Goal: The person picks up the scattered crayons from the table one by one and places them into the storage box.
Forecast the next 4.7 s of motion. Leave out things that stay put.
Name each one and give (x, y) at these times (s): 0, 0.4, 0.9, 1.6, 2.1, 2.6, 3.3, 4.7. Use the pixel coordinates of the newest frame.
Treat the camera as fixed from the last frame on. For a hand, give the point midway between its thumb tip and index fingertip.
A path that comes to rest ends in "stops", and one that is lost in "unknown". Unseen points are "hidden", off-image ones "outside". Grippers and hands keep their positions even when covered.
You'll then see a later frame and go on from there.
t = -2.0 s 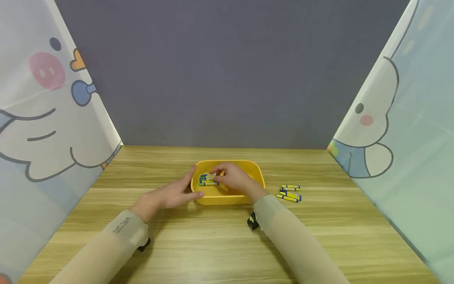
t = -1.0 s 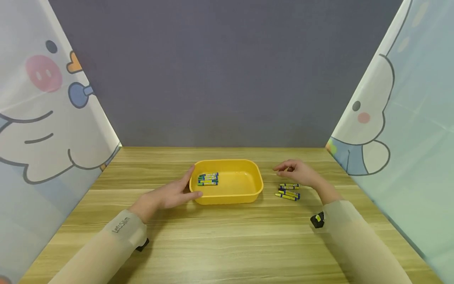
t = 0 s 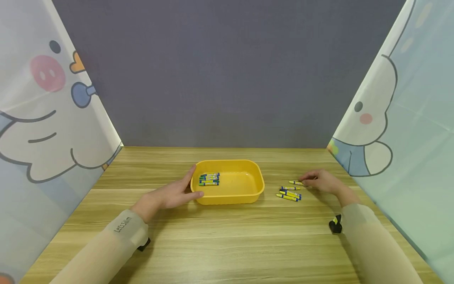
yellow-wrapped crayon with yellow tip: (298, 183) (298, 182) (284, 168) (246, 167) (221, 175) (205, 180) (207, 186) (208, 187)
right hand: (304, 183) (304, 185) (289, 170) (250, 169) (222, 179) (207, 182) (207, 189) (215, 175)

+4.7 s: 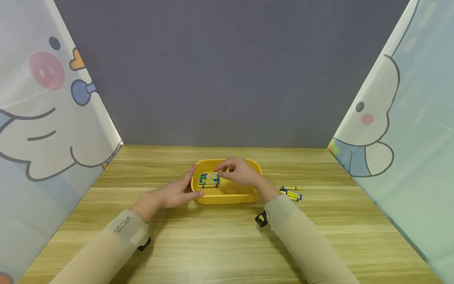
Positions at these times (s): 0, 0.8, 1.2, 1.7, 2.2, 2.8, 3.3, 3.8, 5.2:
yellow-wrapped crayon with brownish tip: (291, 188) (291, 188) (292, 188) (291, 187) (288, 175) (265, 166) (239, 168) (217, 178) (208, 189)
right hand: (216, 175) (288, 181) (295, 189) (294, 191) (292, 178) (268, 168) (242, 171) (219, 180) (209, 192)

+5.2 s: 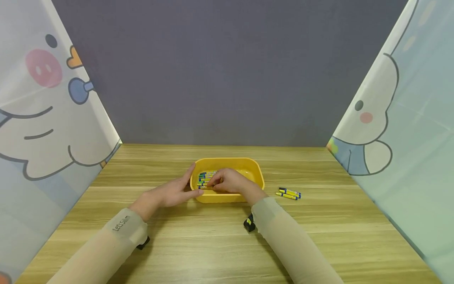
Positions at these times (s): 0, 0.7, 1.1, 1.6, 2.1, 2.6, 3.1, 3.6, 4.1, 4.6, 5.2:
yellow-wrapped crayon with dark blue tip: (289, 191) (289, 191) (289, 191) (289, 191) (289, 191) (289, 190) (295, 191) (297, 191) (297, 188) (284, 172) (249, 164)
right hand: (208, 191) (208, 191) (208, 188) (223, 172) (272, 173) (291, 190) (298, 191) (305, 196) (304, 192) (291, 175) (254, 166)

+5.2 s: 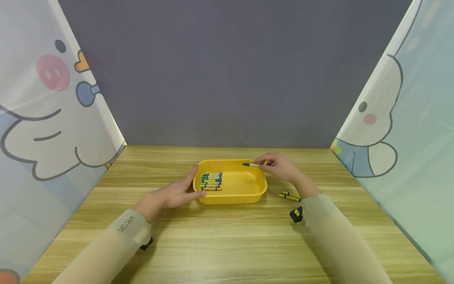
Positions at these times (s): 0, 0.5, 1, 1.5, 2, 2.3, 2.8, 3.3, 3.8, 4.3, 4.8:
yellow-wrapped crayon with dark blue tip: (252, 165) (234, 165) (232, 166) (232, 172) (232, 176) stops
right hand: (257, 167) (238, 167) (234, 168) (234, 173) (233, 178) (233, 179) (233, 179) (232, 171) (251, 162) (287, 186) (296, 196)

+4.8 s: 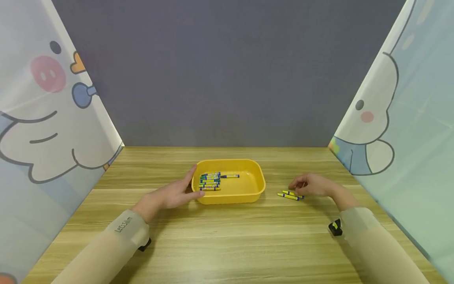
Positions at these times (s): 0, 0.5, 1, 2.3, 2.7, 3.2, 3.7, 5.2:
yellow-wrapped crayon with blue end: (292, 193) (299, 193) (286, 174) (229, 175) (229, 180) stops
right hand: (294, 194) (305, 198) (291, 177) (230, 176) (231, 181) (231, 181) (231, 178) (294, 201)

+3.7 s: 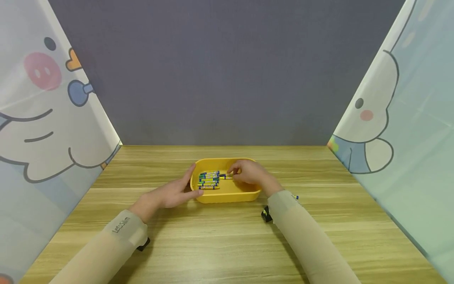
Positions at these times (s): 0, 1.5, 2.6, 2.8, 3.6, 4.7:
yellow-wrapped crayon with lime tip: hidden (287, 194) (281, 176) (271, 170) (229, 172) (228, 181)
right hand: (230, 177) (293, 200) (287, 180) (277, 173) (232, 175) (231, 184)

